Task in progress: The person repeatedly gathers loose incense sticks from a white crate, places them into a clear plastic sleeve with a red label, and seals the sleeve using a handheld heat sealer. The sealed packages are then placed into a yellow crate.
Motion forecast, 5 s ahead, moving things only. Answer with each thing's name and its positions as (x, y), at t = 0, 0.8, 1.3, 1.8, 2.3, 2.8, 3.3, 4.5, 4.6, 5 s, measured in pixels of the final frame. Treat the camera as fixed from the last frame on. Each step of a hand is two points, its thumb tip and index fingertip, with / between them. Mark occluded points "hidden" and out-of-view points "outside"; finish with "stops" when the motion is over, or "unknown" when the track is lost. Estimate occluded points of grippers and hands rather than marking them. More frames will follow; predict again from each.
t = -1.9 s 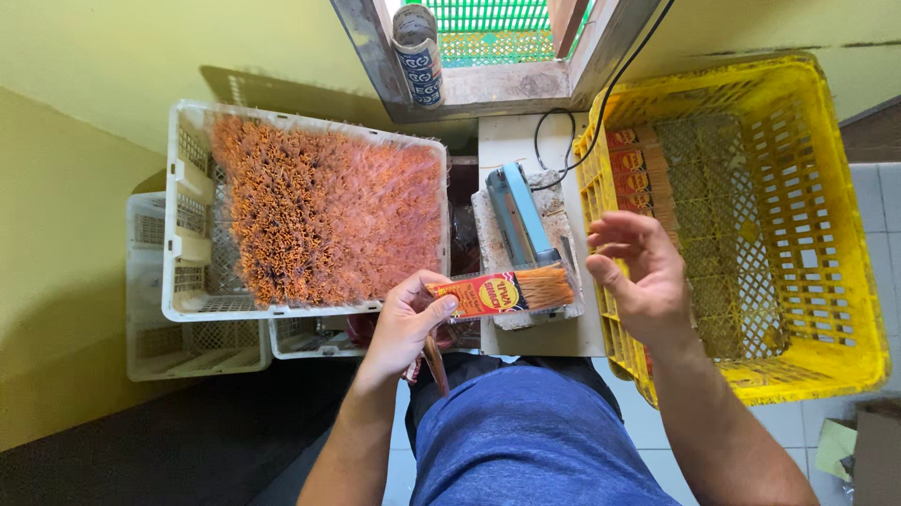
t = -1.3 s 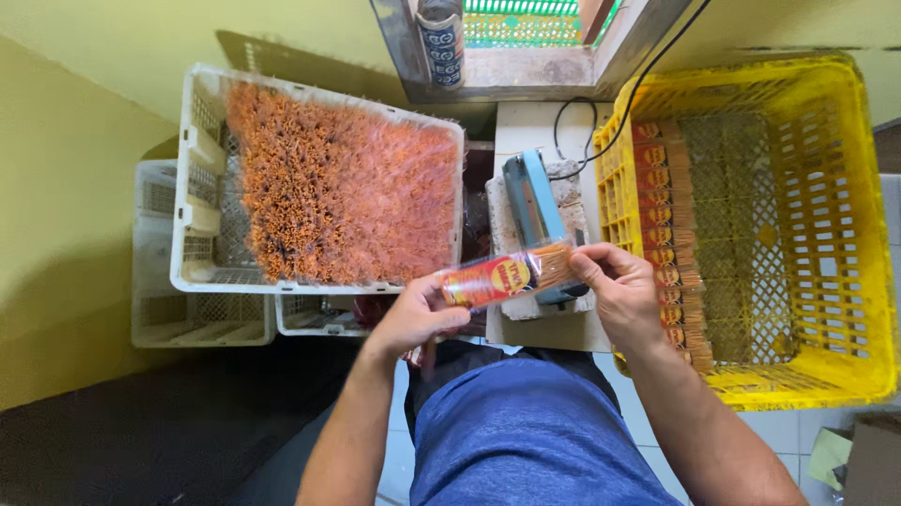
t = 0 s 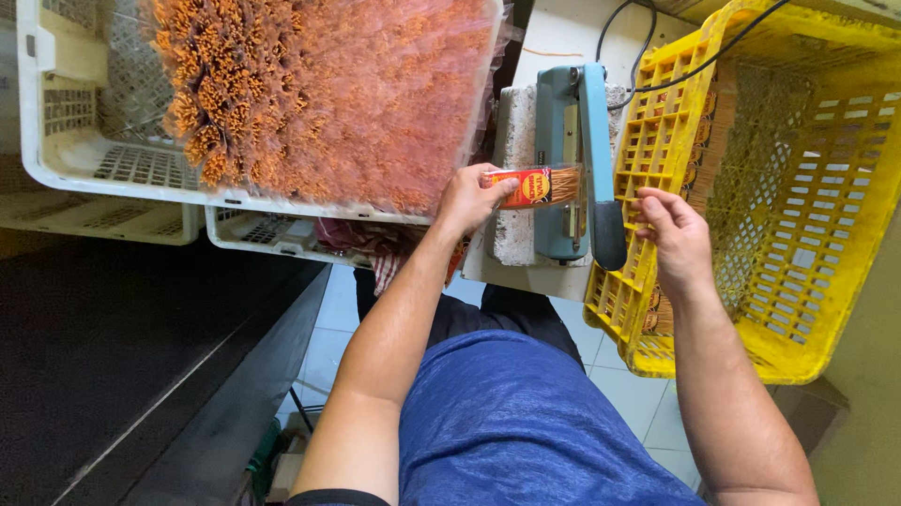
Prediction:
red-labelled incense packet: (456, 260) (455, 259) (452, 259) (451, 258) (451, 257) (451, 259) (451, 253) (445, 248) stops
blue heat sealer: (579, 166) (574, 161) (573, 151) (573, 149) (572, 148) (572, 147) (572, 138) (579, 150) (580, 153) (573, 157)
right hand: (647, 201)/(641, 190) (552, 218)/(621, 172) (558, 217)/(614, 173) (562, 214)/(612, 171) (562, 215)/(610, 173) (562, 215)/(608, 174) (559, 211)/(606, 169) (568, 199)/(622, 166) (597, 195)/(642, 167) (591, 201)/(579, 198)

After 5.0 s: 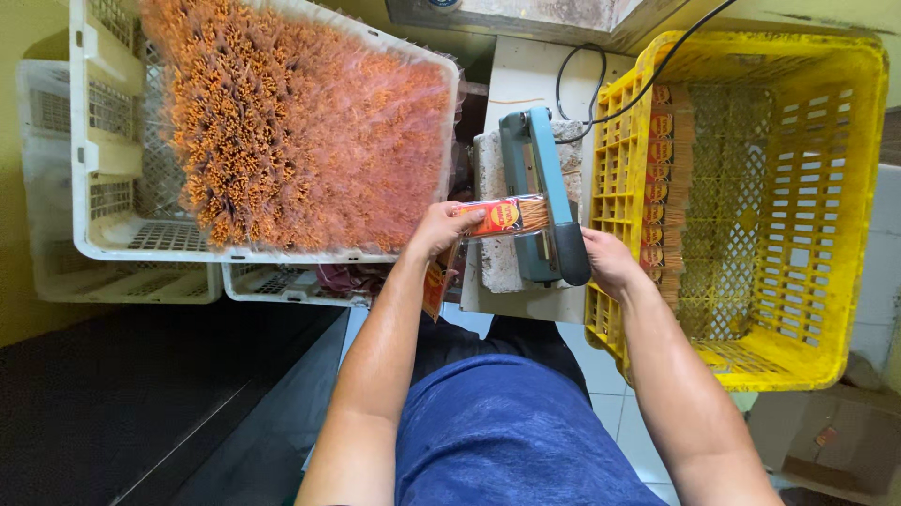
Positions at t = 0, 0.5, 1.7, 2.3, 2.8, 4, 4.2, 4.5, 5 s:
red-labelled incense packet: (501, 216) (505, 214) (501, 219) (499, 223) (479, 281) (513, 415) (507, 438) (469, 420) (453, 423)
red-labelled incense packet: (435, 287) (437, 285) (433, 287) (437, 286) (391, 343) hidden hidden hidden hidden
left hand: (484, 214)/(481, 215) (484, 216)/(474, 216) (482, 222)/(470, 217) (481, 224)/(467, 217) (438, 281)/(437, 273) (443, 353)/(436, 340) (432, 360)/(422, 346) (394, 354)/(390, 334) (392, 344)/(387, 326)
right hand: (569, 234)/(558, 232) (564, 252)/(555, 245) (540, 225)/(529, 234) (535, 220)/(525, 237) (556, 283)/(531, 287) (617, 343)/(588, 237) (618, 345)/(578, 240) (622, 298)/(623, 252) (565, 324)/(558, 301)

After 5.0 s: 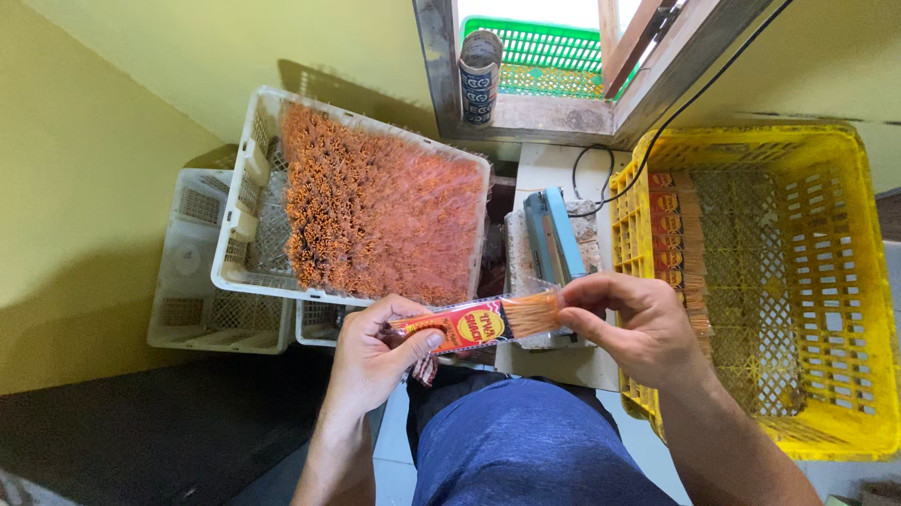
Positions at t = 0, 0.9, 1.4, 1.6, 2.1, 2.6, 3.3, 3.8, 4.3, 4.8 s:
red-labelled incense packet: (479, 323) (496, 311) (771, 305) (730, 371) (665, 400) (675, 404) (688, 409) stops
red-labelled incense packet: hidden hidden hidden hidden (572, 376) (567, 368) (567, 344) (564, 356) (566, 390) (550, 398)
left hand: (438, 335)/(434, 322) (450, 326)/(448, 317) (554, 332)/(545, 328) (596, 334)/(584, 329) (590, 337)/(577, 340) (589, 299)/(573, 312) (569, 337)/(570, 322) (578, 368)/(572, 345) (586, 397)/(586, 380) (569, 405)/(566, 389)
right hand: (570, 317)/(563, 302) (619, 288)/(596, 255) (798, 316)/(805, 299) (746, 365)/(761, 364) (673, 366)/(667, 390) (661, 337)/(659, 325) (558, 353)/(552, 328) (573, 316)/(575, 311) (587, 321)/(586, 343) (603, 360)/(593, 369)

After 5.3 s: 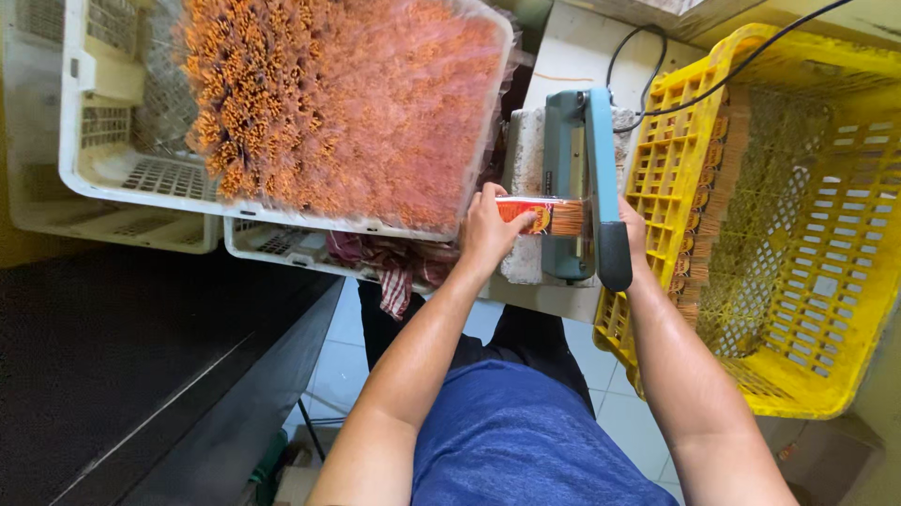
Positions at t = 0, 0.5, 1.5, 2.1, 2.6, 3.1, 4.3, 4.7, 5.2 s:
red-labelled incense packet: (541, 216) (539, 212) (522, 198) (522, 198) (522, 198) (522, 198) (488, 200) (539, 283) (668, 276)
red-labelled incense packet: hidden hidden hidden hidden outside outside (399, 208) (458, 224) (548, 248)
blue heat sealer: (583, 187) (583, 187) (568, 169) (572, 173) (564, 173) (557, 170) (555, 183) (566, 180) (566, 180)
left hand: (534, 218)/(502, 198) (531, 210)/(499, 193) (404, 180)/(400, 170) outside outside outside (509, 207)/(495, 186) (554, 296)/(539, 272) (704, 307)/(707, 258)
right hand: (602, 205)/(591, 202) (631, 182)/(633, 174) (558, 214)/(599, 170) (570, 213)/(604, 181) (556, 211)/(594, 175) (555, 211)/(600, 174) (631, 220)/(661, 199) (631, 281)/(632, 235) (687, 294)/(699, 276)

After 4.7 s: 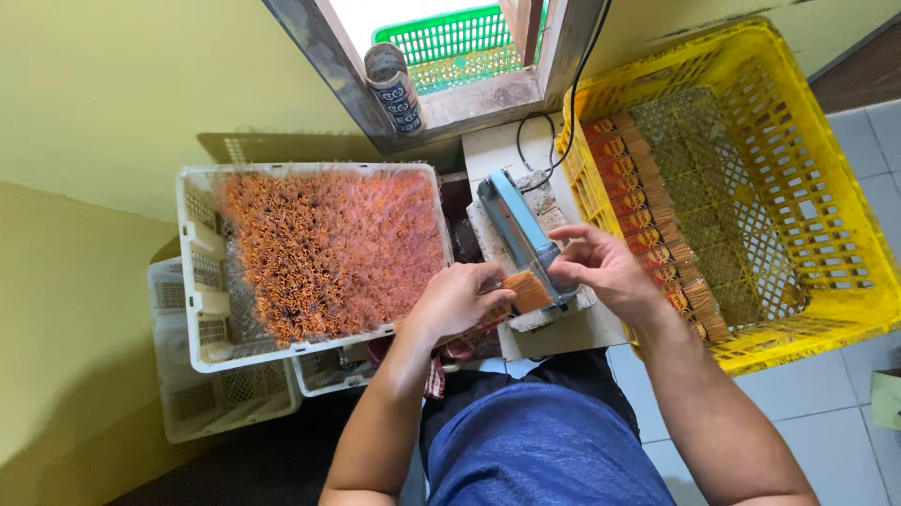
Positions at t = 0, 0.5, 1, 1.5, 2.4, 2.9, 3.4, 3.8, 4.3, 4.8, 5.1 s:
red-labelled incense packet: (510, 298) (594, 253) (612, 126) (618, 132) stops
red-labelled incense packet: (450, 296) (510, 282) (588, 265) (601, 282) (639, 443) outside (644, 481) (596, 444) (564, 315) (531, 282) (525, 279)
left hand: (514, 297)/(501, 288) (596, 252)/(583, 223) (595, 227)/(573, 214) (575, 234)/(578, 243) (655, 465)/(647, 438) outside outside/(664, 487) (608, 466)/(605, 439) (545, 323)/(526, 312) (511, 283)/(482, 272) (508, 282)/(480, 270)
right hand: (561, 264)/(552, 238) (616, 259)/(620, 244) (645, 119)/(648, 123) (672, 126)/(657, 118) (659, 449)/(660, 434) outside/(713, 494) (707, 460)/(695, 445) (630, 390)/(622, 409) (604, 287)/(602, 293) (568, 259)/(562, 253) (558, 254)/(573, 226)

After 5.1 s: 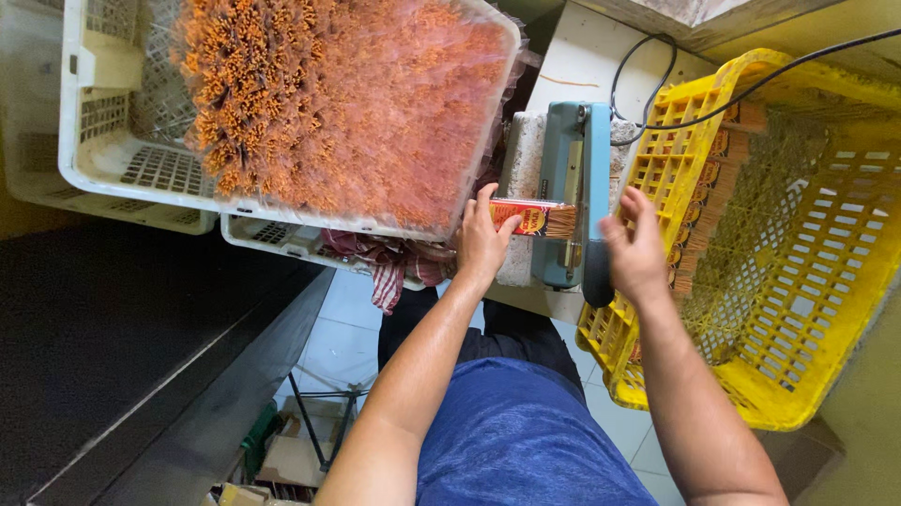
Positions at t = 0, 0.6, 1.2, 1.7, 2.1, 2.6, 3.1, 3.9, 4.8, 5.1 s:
red-labelled incense packet: (534, 219) (525, 220) (528, 206) (528, 206) (543, 205) (525, 210) (526, 200) (633, 353) (673, 252) (685, 139)
red-labelled incense packet: hidden hidden hidden outside (450, 219) (431, 214) (431, 208) hidden (681, 338) (642, 367)
blue heat sealer: (576, 198) (567, 191) (572, 179) (571, 181) (572, 171) (562, 168) (567, 180) (576, 188) stops
left hand: (518, 218)/(493, 185) (514, 227)/(482, 181) outside outside (557, 209)/(547, 167) (535, 211)/(526, 192) (533, 205)/(518, 192) (685, 391)/(673, 364) (705, 350)/(707, 303) (670, 369)/(658, 328)
right hand: (597, 224)/(628, 195) (555, 240)/(604, 207) (558, 229)/(595, 197) (561, 234)/(601, 201) (552, 228)/(603, 194) (549, 231)/(596, 194) (577, 228)/(638, 197) (746, 361)/(717, 320) (733, 269)/(731, 256) (747, 150)/(760, 137)

